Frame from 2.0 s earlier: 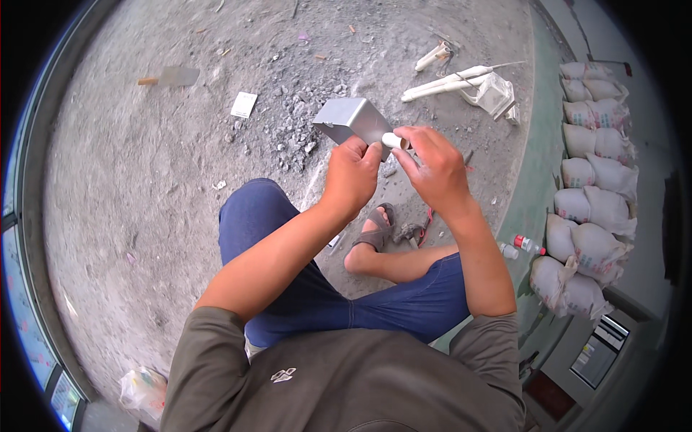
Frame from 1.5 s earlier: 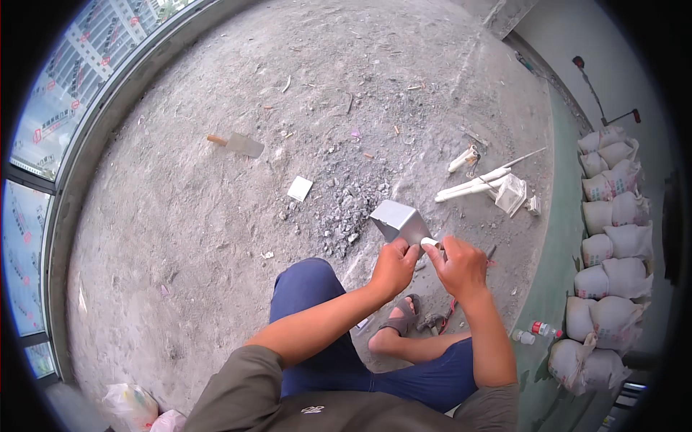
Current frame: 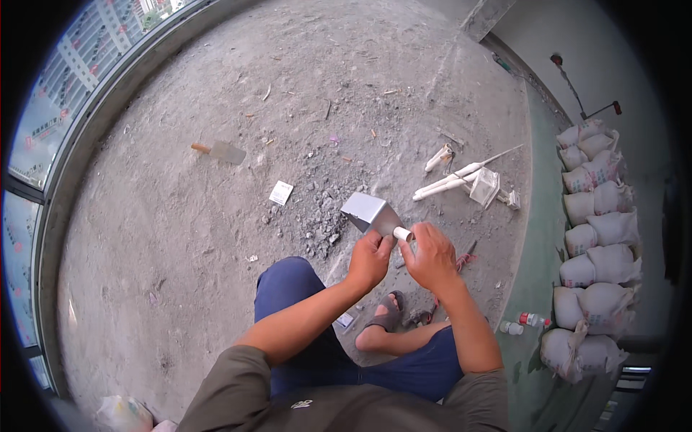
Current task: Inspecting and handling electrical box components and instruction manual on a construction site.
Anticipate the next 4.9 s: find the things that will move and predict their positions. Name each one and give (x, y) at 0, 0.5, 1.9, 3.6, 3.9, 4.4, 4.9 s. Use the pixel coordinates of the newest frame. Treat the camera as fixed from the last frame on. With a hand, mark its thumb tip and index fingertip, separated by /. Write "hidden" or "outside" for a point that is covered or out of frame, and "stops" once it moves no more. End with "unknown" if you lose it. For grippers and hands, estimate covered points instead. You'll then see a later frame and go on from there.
gray metal electrical box: (371, 215) (371, 213) (386, 219) (391, 240) (391, 234) stops
left hand: (390, 237)/(384, 247) (390, 236)/(388, 241) (388, 230)/(396, 232) (389, 228)/(402, 232) (389, 227)/(403, 228) (385, 228)/(397, 231) (384, 223)/(396, 226)
right hand: (402, 241)/(414, 239) (399, 240)/(416, 235) (400, 238)/(402, 220) (408, 253)/(397, 238) (409, 249)/(401, 232) (403, 252)/(396, 233) (402, 251)/(400, 229)

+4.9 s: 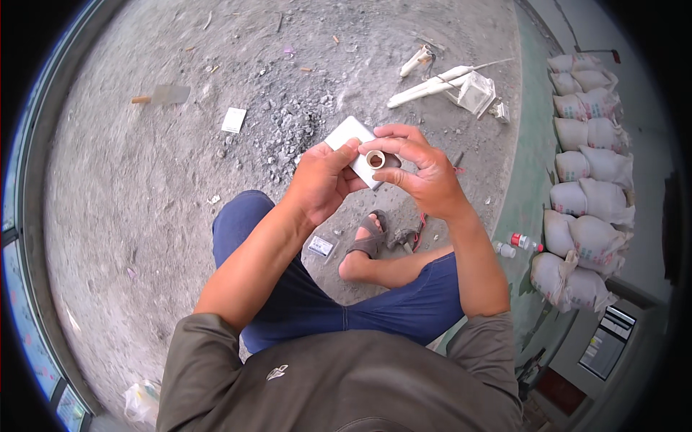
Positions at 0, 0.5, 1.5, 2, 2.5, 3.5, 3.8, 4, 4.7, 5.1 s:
gray metal electrical box: (359, 150) (365, 157) (348, 142) (387, 141) (378, 173) (367, 150) stops
white conduit connector: (375, 160) (379, 170) (371, 135) (412, 113) (392, 153) (376, 138) stops
left hand: (352, 138)/(368, 142) (357, 140)/(370, 145) (339, 139)/(358, 133) (339, 127)/(343, 115) (359, 179)/(360, 174) (340, 159)/(336, 158) (340, 158)/(336, 156) (338, 160)/(333, 161) (331, 165)/(327, 160) (309, 133)/(310, 132)
right hand: (379, 173)/(372, 146) (376, 187)/(368, 162) (370, 176)/(383, 127) (422, 132)/(410, 131) (394, 170)/(393, 166) (369, 156)/(372, 166) (365, 163)/(371, 168) (364, 164)/(371, 168) (368, 163)/(372, 167) (367, 164)/(377, 159)

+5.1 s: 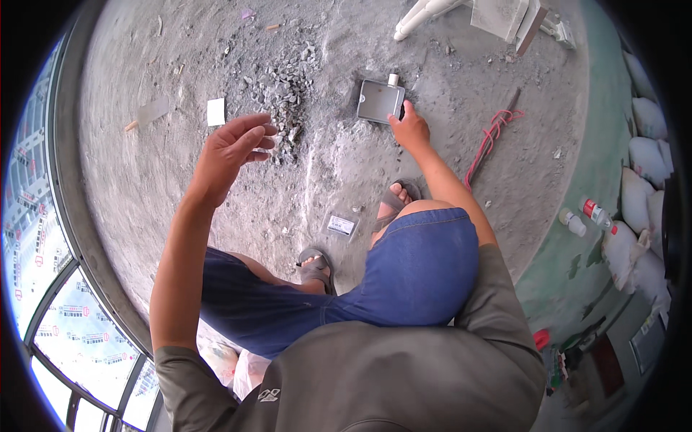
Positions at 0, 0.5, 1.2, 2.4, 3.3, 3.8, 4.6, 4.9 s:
clear plastic case with label: (342, 225) (342, 225) (342, 225) (356, 138) (581, 320) (574, 343) (484, 203) (191, 252)
white printed instruction sheet: (215, 111) (215, 111) (215, 111) (215, 111) (215, 111) (219, 106) (189, 190) (167, 234)
left hand: (259, 128)/(269, 119) (201, 147)/(217, 132) (196, 155)/(209, 143) (192, 196)/(205, 181) (225, 125)/(216, 125) (235, 114)/(221, 109) (210, 158)/(192, 160) (188, 186)/(157, 206)
right hand: (390, 115)/(405, 105) (421, 157)/(426, 145) (371, 224)/(346, 217) (383, 149)/(355, 111) (542, 318)/(610, 291) (547, 340)/(591, 341) (497, 362)/(477, 149) (250, 398)/(239, 118)

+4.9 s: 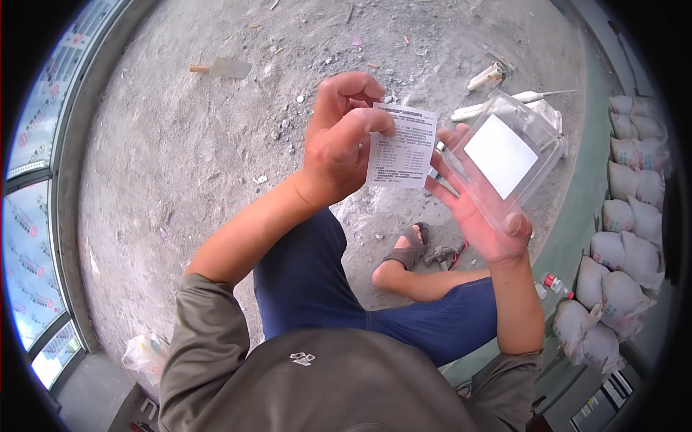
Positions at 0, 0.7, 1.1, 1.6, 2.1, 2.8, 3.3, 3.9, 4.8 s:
clear plastic case with label: (502, 158) (474, 214) (465, 209) (458, 198) (468, 198) stops
white printed instruction sheet: (401, 146) (403, 141) (417, 138) (417, 128) (422, 127) (415, 125) stops
left hand: (396, 132)/(390, 125) (397, 125)/(390, 118) (394, 111)/(389, 97) (402, 122)/(408, 117) (405, 132)/(414, 102) (392, 134)/(408, 95) (381, 127)/(408, 101) stops
right hand: (520, 224)/(463, 125) (484, 293)/(433, 170) (474, 285)/(437, 162) (468, 273)/(438, 153) stops

